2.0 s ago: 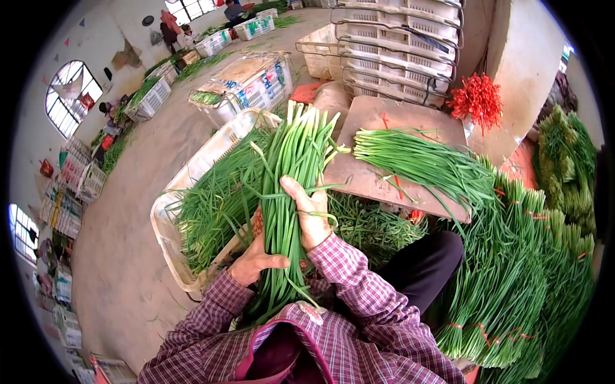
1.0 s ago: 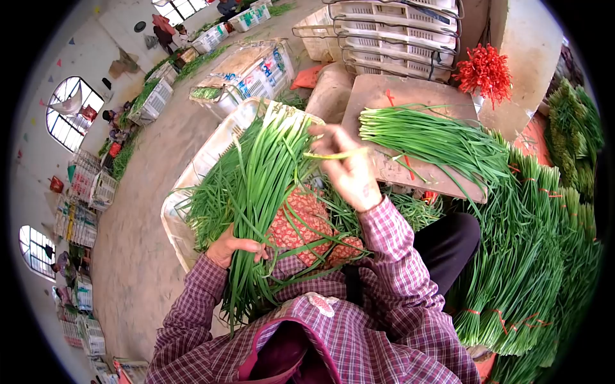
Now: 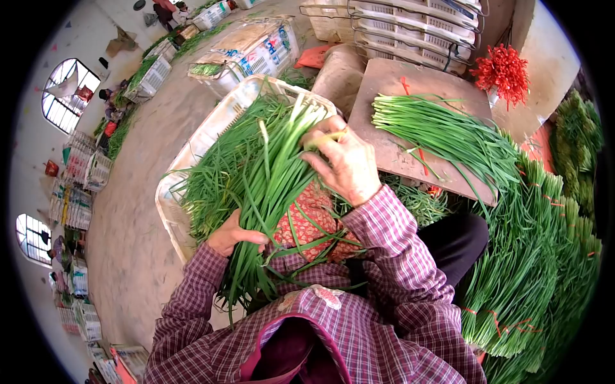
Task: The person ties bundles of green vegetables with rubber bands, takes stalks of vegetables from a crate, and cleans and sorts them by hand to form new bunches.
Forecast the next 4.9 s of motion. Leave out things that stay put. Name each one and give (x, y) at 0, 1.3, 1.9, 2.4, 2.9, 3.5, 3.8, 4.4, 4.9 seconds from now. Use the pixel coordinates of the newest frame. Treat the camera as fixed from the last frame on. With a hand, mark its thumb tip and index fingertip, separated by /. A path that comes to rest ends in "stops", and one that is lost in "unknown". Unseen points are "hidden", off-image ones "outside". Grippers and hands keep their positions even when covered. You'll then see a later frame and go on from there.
bunch of green garlic chives: (268, 187) (277, 176) (290, 185) (287, 197) (290, 196) (297, 199) (266, 188) (273, 192) (273, 195)
left hand: (263, 240)/(263, 205) (267, 218)/(262, 183) (267, 214)/(256, 176) (267, 212)/(262, 174) (264, 208)/(262, 169) (255, 215)/(270, 182) (232, 210)/(229, 182) (236, 213)/(235, 183) (243, 212)/(239, 181)
right hand: (311, 154)/(312, 139) (324, 214)/(329, 200) (376, 188)/(393, 161) (303, 172)/(310, 150) (329, 149)/(336, 139) (362, 155)/(373, 150) (455, 147)/(455, 143) (334, 180)/(348, 168) (338, 185)/(337, 174)

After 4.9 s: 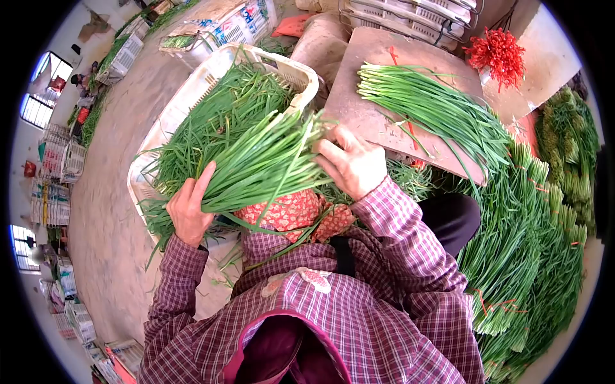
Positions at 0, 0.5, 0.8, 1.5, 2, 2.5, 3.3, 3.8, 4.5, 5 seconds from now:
bunch of green garlic chives: (250, 173) (256, 174) (255, 177) (253, 177) (253, 178) (255, 178) (258, 179) (249, 181) (254, 193) (234, 167)
left hand: (217, 194)/(211, 161) (208, 195)/(213, 164) (203, 198)/(215, 164) (202, 197)/(213, 167) (207, 194)/(216, 167) (211, 194)/(218, 168) (212, 192)/(217, 167) (216, 213)/(212, 176) (226, 210)/(224, 171) (217, 230)/(218, 200)
right hand: (324, 161)/(324, 149) (343, 134)/(356, 124) (332, 139)/(341, 136) (311, 142)/(321, 139) (332, 132)/(342, 128) (319, 132)/(327, 125) (393, 153)/(393, 137) (377, 143)/(374, 139) (290, 180)/(282, 162) (438, 93)/(427, 90)

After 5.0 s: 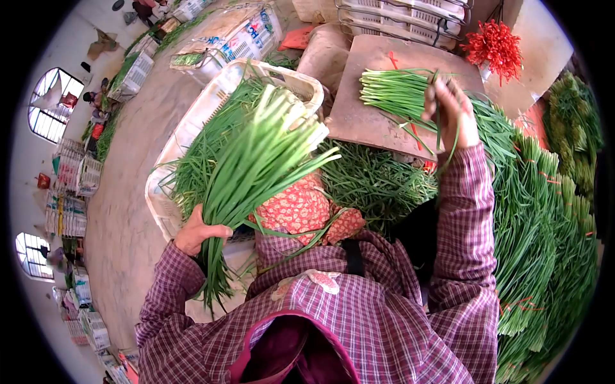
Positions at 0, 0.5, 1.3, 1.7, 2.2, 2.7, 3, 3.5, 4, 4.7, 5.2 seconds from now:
bunch of green garlic chives: (245, 173) (253, 180) (259, 182) (257, 189) (261, 190) (261, 191) (241, 188) (234, 184) (235, 184) (223, 184) (224, 178)
left hand: (229, 232)/(230, 204) (237, 241)/(241, 212) (243, 245)/(250, 215) (239, 247)/(239, 214) (244, 249)/(247, 217) (241, 250)/(247, 221) (228, 249)/(237, 232) (220, 245)/(237, 229) (225, 242)/(238, 229) (214, 240)/(233, 228) (220, 232)/(237, 221)
right hand: (429, 87)/(419, 86) (344, 126)/(347, 118) (334, 139)/(330, 129) (365, 129)/(387, 102) (296, 156)/(314, 144) (330, 120)/(333, 115) (386, 123)/(392, 114) (335, 142)/(327, 156) (326, 148)/(333, 130) (421, 141)/(427, 139) (289, 155)/(298, 144)

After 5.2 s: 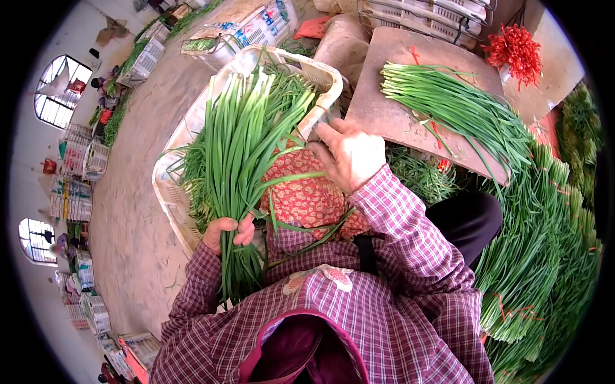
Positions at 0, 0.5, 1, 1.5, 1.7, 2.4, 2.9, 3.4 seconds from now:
bunch of green garlic chives: (238, 168) (240, 166) (244, 167) (234, 167) (250, 153) (312, 128) (354, 157) (342, 171)
left hand: (232, 224)/(250, 213) (237, 224)/(254, 215) (237, 225)/(255, 220) (230, 220)/(251, 212) (255, 202)/(274, 192) (328, 162)/(343, 156) (378, 208)/(377, 198) (283, 226)/(299, 206)
right hand: (310, 147)/(320, 136) (303, 149)/(317, 133) (307, 129)/(309, 129) (382, 151)/(401, 124) (337, 163)/(341, 127) (394, 145)/(362, 143) (389, 115)/(323, 121) (349, 136)/(319, 146)

